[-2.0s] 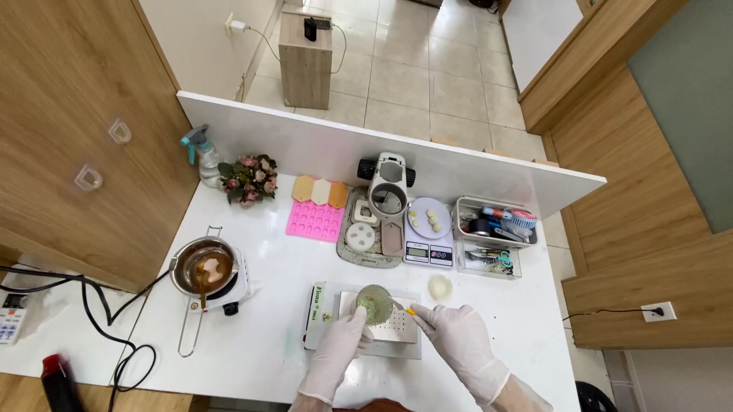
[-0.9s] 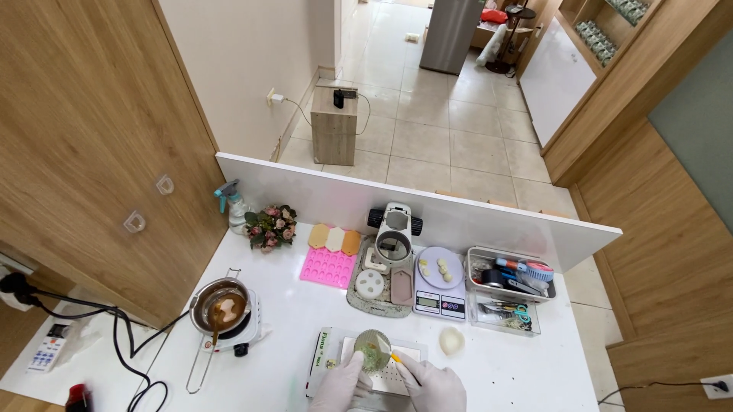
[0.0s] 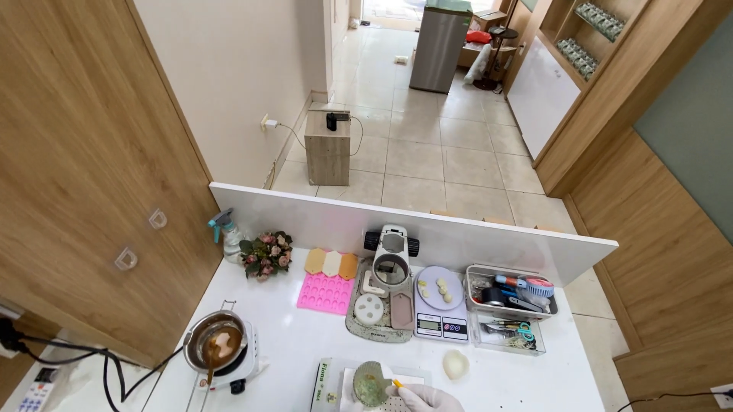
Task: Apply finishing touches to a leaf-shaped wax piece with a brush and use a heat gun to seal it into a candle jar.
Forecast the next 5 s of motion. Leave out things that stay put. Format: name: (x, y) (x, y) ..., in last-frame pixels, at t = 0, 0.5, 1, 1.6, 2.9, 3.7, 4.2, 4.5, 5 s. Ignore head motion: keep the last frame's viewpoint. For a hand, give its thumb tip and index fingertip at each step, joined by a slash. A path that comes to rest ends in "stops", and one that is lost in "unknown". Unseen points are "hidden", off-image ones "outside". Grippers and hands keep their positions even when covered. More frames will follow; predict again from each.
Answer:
green leaf-shaped wax piece: hidden (336, 370) (351, 368) (351, 373) (353, 375) (358, 380) (358, 378) stops
yellow-handled craft knife: (399, 385) (409, 403) (393, 396) (385, 404) outside outside stops
left hand: (340, 371)/(360, 392) (316, 338)/(354, 327) (331, 332)/(370, 327) (343, 343)/(370, 336) (345, 349)/(370, 341) (350, 353)/(377, 342) (349, 350)/(377, 346) (358, 354)/(375, 357) (353, 353)/(371, 354)
right hand: (403, 392)/(396, 393) outside/(405, 394) (396, 408)/(393, 386) outside/(386, 389) outside/(383, 396) outside/(384, 402) outside/(383, 405) outside/(386, 400) outside/(388, 400)

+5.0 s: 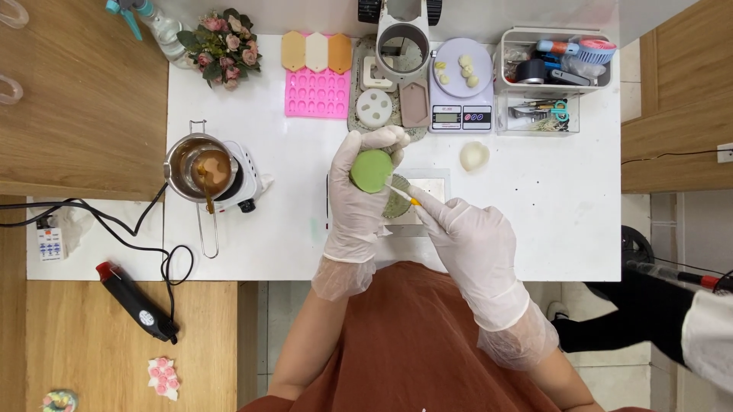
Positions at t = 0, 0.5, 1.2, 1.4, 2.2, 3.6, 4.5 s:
left hand: (363, 144)/(389, 141) (366, 147)/(387, 143) (398, 158)/(393, 147) (387, 154)/(389, 144) (369, 151)/(392, 148) (358, 147)/(387, 149) (361, 148)/(387, 150)

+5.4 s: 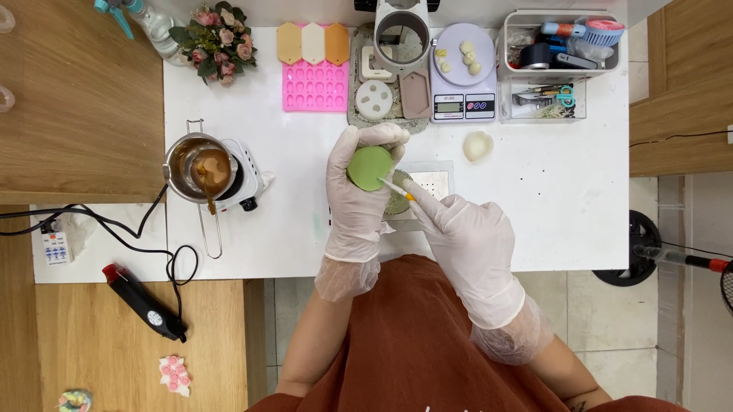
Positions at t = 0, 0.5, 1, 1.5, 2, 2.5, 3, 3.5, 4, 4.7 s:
left hand: (353, 136)/(385, 139) (373, 140)/(392, 138) (392, 146)/(398, 138) (375, 140)/(395, 137) (370, 139)/(396, 137) (385, 141)/(399, 138) (366, 137)/(395, 139) (358, 134)/(392, 137) (362, 136)/(391, 138) (395, 142)/(399, 136)

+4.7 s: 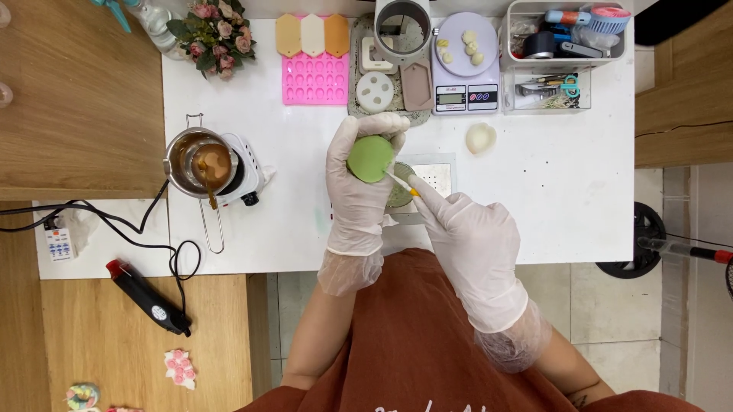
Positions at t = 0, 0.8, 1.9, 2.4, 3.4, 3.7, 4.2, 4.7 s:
green leaf-shaped wax piece: (370, 159) (368, 159) (344, 180) stops
yellow-handled craft knife: (415, 193) (411, 192) (426, 180) (438, 181) (428, 180) (432, 183) (443, 187) (433, 192)
left hand: (390, 133)/(394, 126) (358, 129)/(386, 127) (365, 169)/(360, 187) (364, 167)/(361, 185) stops
right hand: (422, 200)/(414, 172) (426, 204)/(411, 174) (434, 188)/(421, 173) (445, 186)/(429, 169) (429, 182)/(435, 187) (433, 186)/(442, 192) (446, 189)/(453, 194) (433, 197)/(442, 191)

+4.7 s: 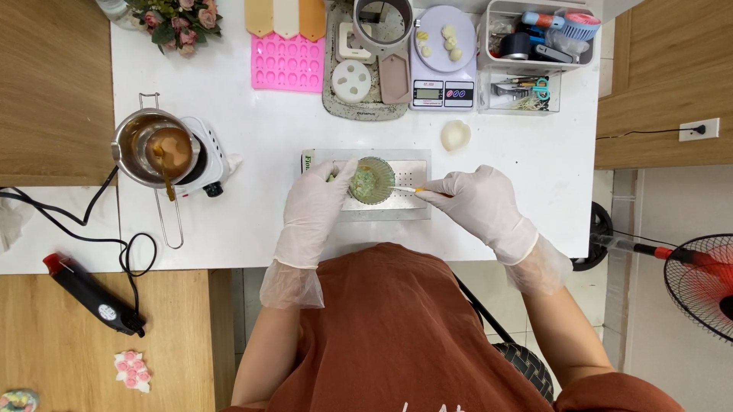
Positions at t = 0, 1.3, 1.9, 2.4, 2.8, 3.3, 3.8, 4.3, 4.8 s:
yellow-handled craft knife: (420, 190) (409, 204) (423, 209) (416, 181) (400, 157) (402, 161) (406, 167) (409, 168) (416, 168)
right hand: (420, 195)/(428, 189) (406, 209)/(411, 199) (420, 214)/(425, 214) (421, 185)/(413, 192) (401, 165)/(397, 160) (402, 170)/(399, 155) (403, 176)/(401, 164) (410, 177)/(408, 162) (417, 177)/(413, 161)

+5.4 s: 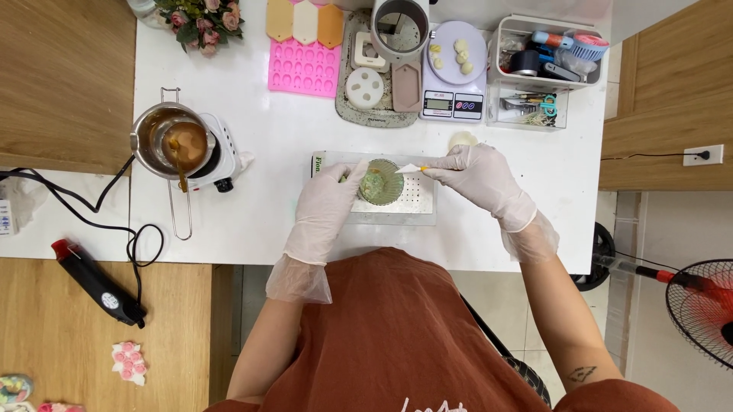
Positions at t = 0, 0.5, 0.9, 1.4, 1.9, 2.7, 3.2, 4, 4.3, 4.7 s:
green leaf-shaped wax piece: (344, 179) (344, 177) (343, 179) (342, 177) (350, 173) (366, 166) (378, 168) stops
yellow-handled craft knife: (425, 168) (434, 165) (414, 202) (424, 216) (429, 213) (431, 199) (408, 173) (403, 171) stops
left hand: (365, 163)/(357, 177) (365, 163)/(359, 177) (367, 164)/(360, 179) (365, 161)/(359, 177) (341, 153)/(349, 181) (352, 123)/(394, 110) (358, 134)/(389, 104) (352, 133)/(384, 99) stops
right hand: (430, 176)/(426, 165) (438, 172)/(435, 165) (412, 212)/(412, 195) (422, 223)/(424, 208) (434, 205)/(406, 212) (433, 206)/(428, 183) (414, 183)/(415, 165) (409, 179)/(409, 160) (411, 173)/(410, 149) (407, 176)/(409, 156)

